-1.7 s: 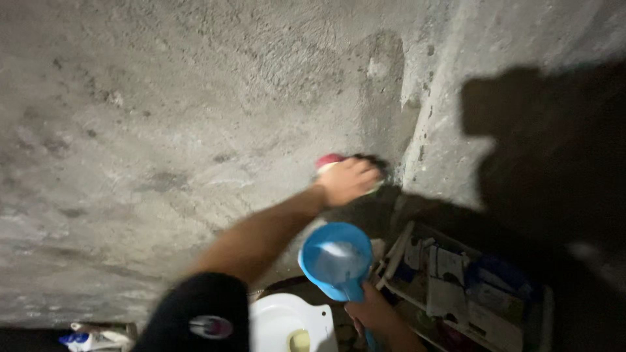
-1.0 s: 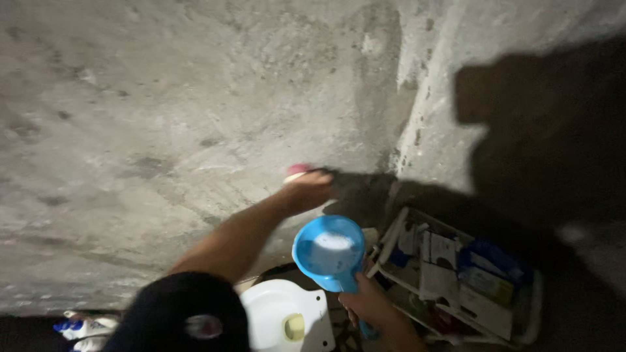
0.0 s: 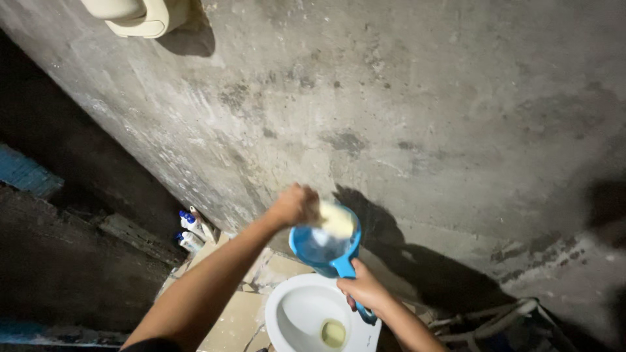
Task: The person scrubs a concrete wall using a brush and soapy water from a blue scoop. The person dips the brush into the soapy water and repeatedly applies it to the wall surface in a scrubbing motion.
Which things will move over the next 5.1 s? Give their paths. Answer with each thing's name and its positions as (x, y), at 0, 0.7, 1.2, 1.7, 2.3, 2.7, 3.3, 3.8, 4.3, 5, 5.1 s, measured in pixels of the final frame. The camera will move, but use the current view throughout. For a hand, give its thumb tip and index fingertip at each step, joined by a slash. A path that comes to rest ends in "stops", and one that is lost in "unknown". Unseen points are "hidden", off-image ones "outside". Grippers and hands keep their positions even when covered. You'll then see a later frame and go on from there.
cream scrub brush with red bristles: (335, 220) (301, 142) (312, 173) (307, 144) (329, 230) (297, 156) (282, 164) (338, 220) (355, 197) (336, 64) (341, 117)
blue plastic water scoop: (326, 242) (329, 245) (331, 250) (334, 250) (319, 240) (317, 246) (323, 244) (331, 249) (339, 237) (368, 217) (370, 213)
left hand: (318, 218)/(313, 203) (313, 156)/(298, 156) (323, 172)/(318, 166) (314, 160)/(310, 153) (335, 245)/(326, 238) (302, 172)/(296, 159) (289, 173)/(284, 163) (335, 228)/(338, 217) (345, 209)/(348, 189) (343, 91)/(335, 82) (339, 131)/(335, 116)
right hand: (340, 283)/(341, 273) (343, 289)/(346, 281) (349, 297)/(348, 284) (351, 293)/(352, 285) (341, 288)/(341, 277) (334, 288)/(334, 278) (327, 284)/(331, 276) (332, 283)/(336, 274) (348, 272)/(351, 267) (376, 252)/(380, 247) (375, 249)/(379, 246)

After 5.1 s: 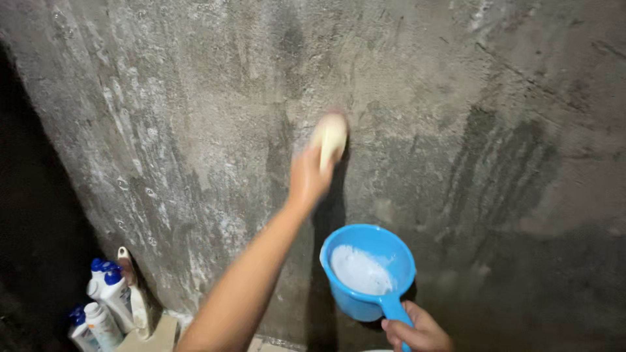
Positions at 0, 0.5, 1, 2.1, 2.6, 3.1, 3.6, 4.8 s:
cream scrub brush with red bristles: (331, 139) (322, 117) (406, 244) outside outside (408, 19) (462, 162) (491, 112)
blue plastic water scoop: (368, 272) (387, 248) (408, 253) (445, 229) (464, 218) (481, 227) (493, 244) (531, 244)
left hand: (329, 154)/(323, 140) (328, 139)/(321, 131) (400, 251)/(406, 229) (354, 40)/outside (386, 11)/outside (388, 75)/(391, 17) (438, 203)/(456, 156) (450, 141)/(482, 99)
right hand: (387, 321)/(389, 317) (404, 291)/(413, 295) (418, 294)/(429, 294) (479, 269)/(494, 273) (505, 259)/(523, 267) (523, 264)/(538, 270) (528, 287)/(544, 289) (564, 285)/(583, 294)

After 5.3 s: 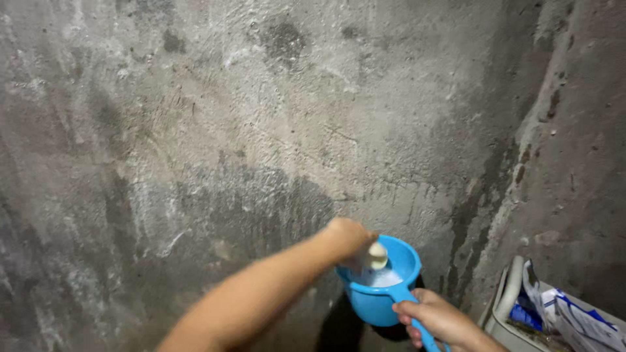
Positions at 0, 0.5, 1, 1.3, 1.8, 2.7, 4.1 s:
cream scrub brush with red bristles: (374, 255) (389, 161) (395, 162) (411, 187) (448, 174) (390, 260) (379, 257)
blue plastic water scoop: (380, 280) (399, 277) (406, 291) (408, 293) (407, 305) (414, 336) (384, 348)
left hand: (353, 272)/(367, 244) (369, 183)/(383, 155) (374, 178)/(388, 154) (388, 194)/(407, 177) (427, 187)/(442, 171) (378, 281)/(392, 255) (362, 256)/(377, 242)
right hand: (393, 306)/(403, 309) (418, 312)/(428, 319) (421, 321)/(433, 334) (420, 323)/(430, 339) (419, 335)/(428, 347) outside outside

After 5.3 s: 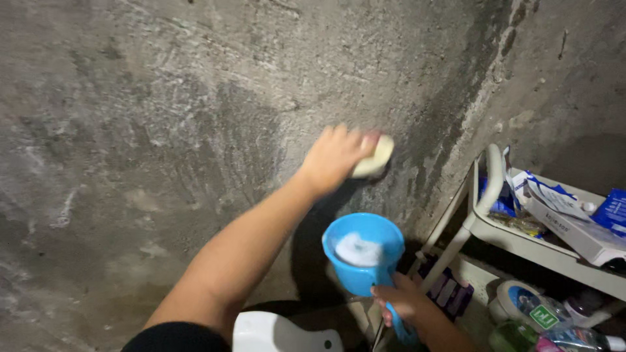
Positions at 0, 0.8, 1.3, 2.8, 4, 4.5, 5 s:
cream scrub brush with red bristles: (373, 156) (428, 133) (383, 197) (302, 221) (199, 144) (181, 167) (253, 265)
blue plastic water scoop: (364, 253) (379, 257) (374, 264) (298, 274) (288, 252) (290, 251) (263, 263)
left hand: (355, 167)/(372, 147) (408, 147)/(421, 131) (373, 201)/(384, 196) (287, 223)/(297, 209) (192, 192)/(192, 157) (180, 209)/(166, 170) (235, 292)/(248, 253)
right hand: (374, 288)/(379, 292) (383, 289)/(388, 295) (379, 298)/(383, 303) (321, 311)/(323, 308) (306, 290)/(315, 296) (305, 290)/(316, 294) (276, 316)/(283, 307)

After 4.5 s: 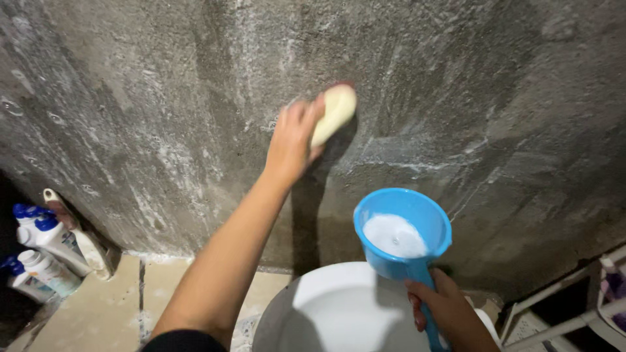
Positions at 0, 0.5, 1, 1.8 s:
cream scrub brush with red bristles: (333, 113) (361, 232) (301, 130) (270, 179)
blue plastic water scoop: (402, 235) (369, 235) (341, 246) (338, 234)
left hand: (315, 154)/(321, 112) (338, 250)/(358, 219) (284, 165)/(294, 128) (265, 197)/(261, 162)
right hand: (406, 280)/(415, 290) (368, 291)/(376, 285) (347, 296)/(354, 297) (341, 285)/(347, 287)

